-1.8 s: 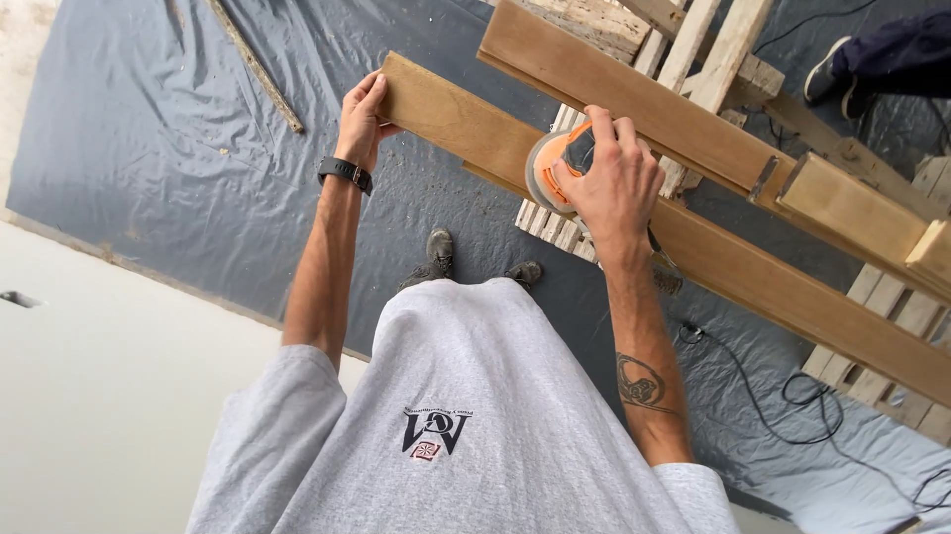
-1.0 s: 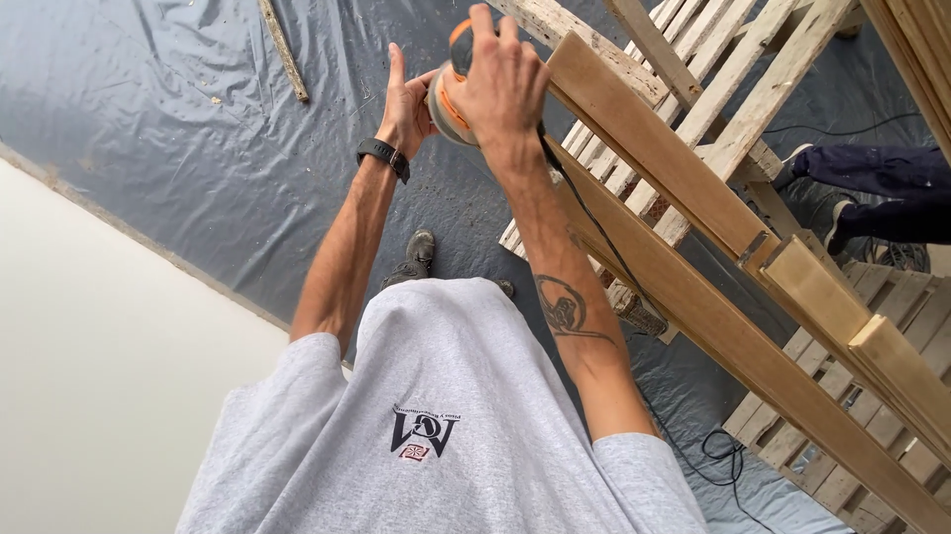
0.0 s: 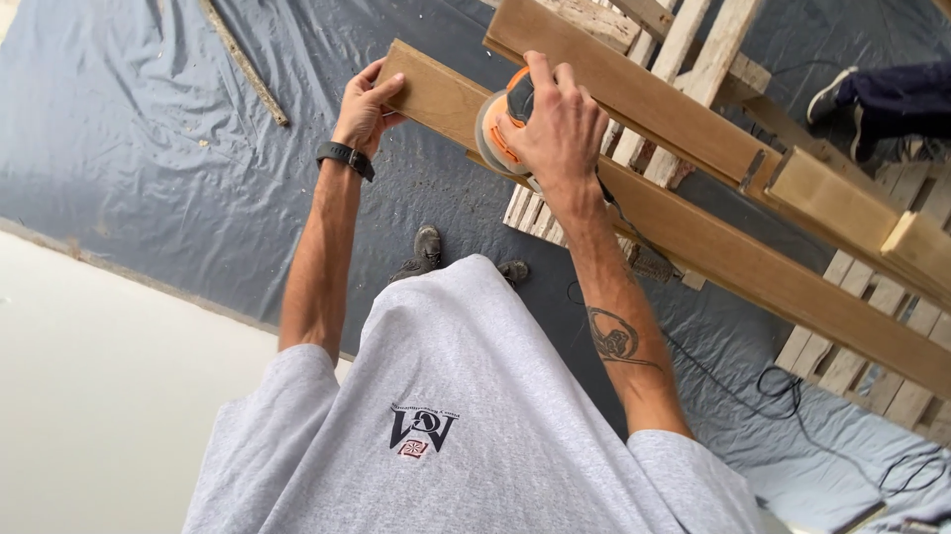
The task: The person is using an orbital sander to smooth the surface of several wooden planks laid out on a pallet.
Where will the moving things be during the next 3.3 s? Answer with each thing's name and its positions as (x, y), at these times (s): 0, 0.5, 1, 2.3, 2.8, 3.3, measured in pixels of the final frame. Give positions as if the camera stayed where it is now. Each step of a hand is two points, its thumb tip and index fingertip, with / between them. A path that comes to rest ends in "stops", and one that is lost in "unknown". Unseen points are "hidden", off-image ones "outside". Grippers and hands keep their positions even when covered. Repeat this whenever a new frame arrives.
orange and black orbital sander: (514, 125) (642, 189) (736, 246) (945, 390) outside outside
long wooden plank: (681, 234) (700, 261) stops
left hand: (403, 76)/(400, 58) (418, 89)/(385, 37) (578, 196)/(598, 157) (756, 316)/(785, 268) (872, 370)/(904, 336) (928, 402)/outside
right hand: (499, 115)/(535, 56) (635, 183)/(683, 142) (728, 236)/(791, 215) outside outside outside

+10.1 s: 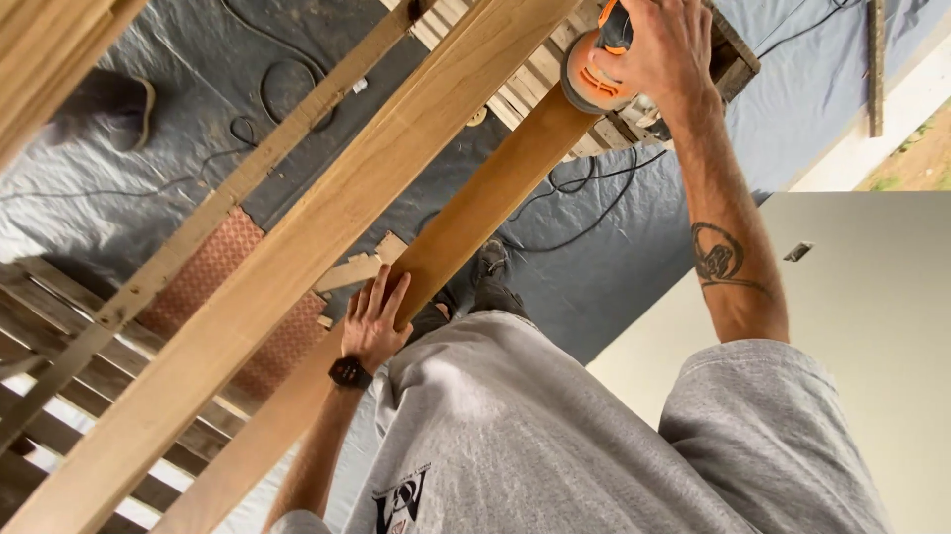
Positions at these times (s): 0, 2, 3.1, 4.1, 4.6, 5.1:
orange and black orbital sander: hidden (668, 17) (455, 235) (375, 341) (321, 419) (271, 481)
left hand: (404, 322)/(405, 275) (431, 308)/(404, 250) (440, 301)/(401, 256) (294, 458)/(230, 436) (283, 459)/(218, 454) (268, 479)/(215, 481)

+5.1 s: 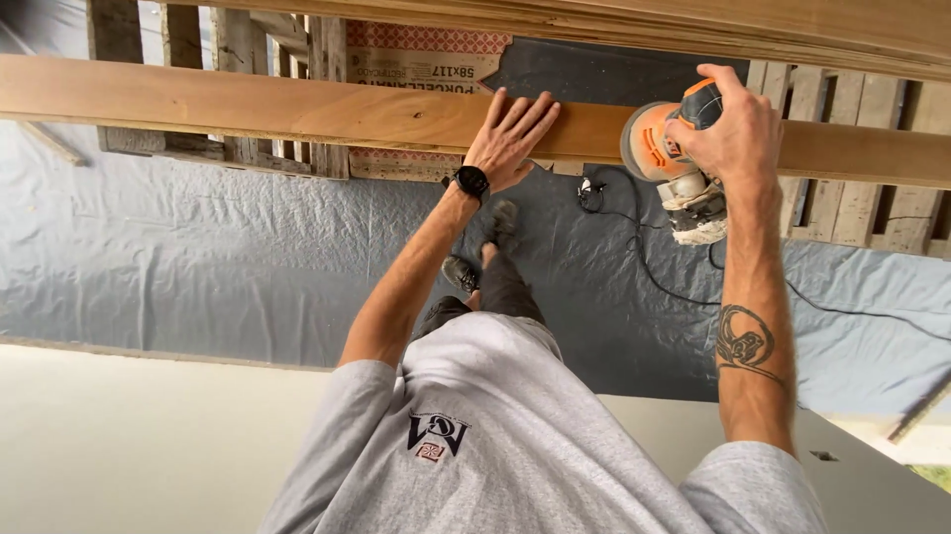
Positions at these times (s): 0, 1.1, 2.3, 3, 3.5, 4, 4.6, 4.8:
orange and black orbital sander: (672, 142) (423, 97) (136, 56) outside outside outside outside outside
long wooden plank with knots: (475, 123) (475, 123) (475, 123) (475, 123) (475, 123) (475, 123) outside outside
left hand: (531, 165)/(556, 107) (212, 111)/(178, 61) outside outside outside outside outside outside
right hand: (670, 122)/(699, 68) (421, 91)/(434, 26) (121, 68)/outside outside outside outside outside outside

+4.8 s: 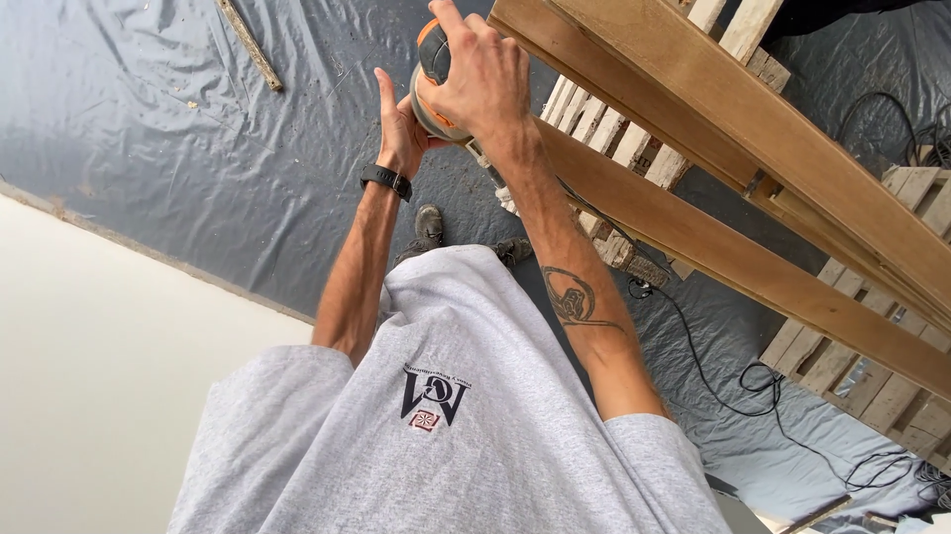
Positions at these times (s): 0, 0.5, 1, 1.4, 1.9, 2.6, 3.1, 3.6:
orange and black orbital sander: (443, 86) (491, 88) (570, 125) (650, 172) (742, 234) (834, 310) (890, 356) (940, 378)
long wooden plank with knots: (691, 240) (710, 237) (720, 241) (760, 261) (762, 298) stops
left hand: (374, 74)/(453, 87) (380, 63)/(452, 69) (446, 91)/(445, 78) (442, 96)/(437, 87) (478, 102)/(455, 56) (693, 262)/(714, 224) (763, 316)/(794, 289) (803, 338)/(839, 318)
right hand: (424, 72)/(436, 9) (473, 84)/(498, 15) (554, 124)/(590, 60) (638, 172)/(682, 119) (740, 228)/(791, 192) (829, 304)/(885, 282) (892, 343)/(950, 332) (950, 369)/outside

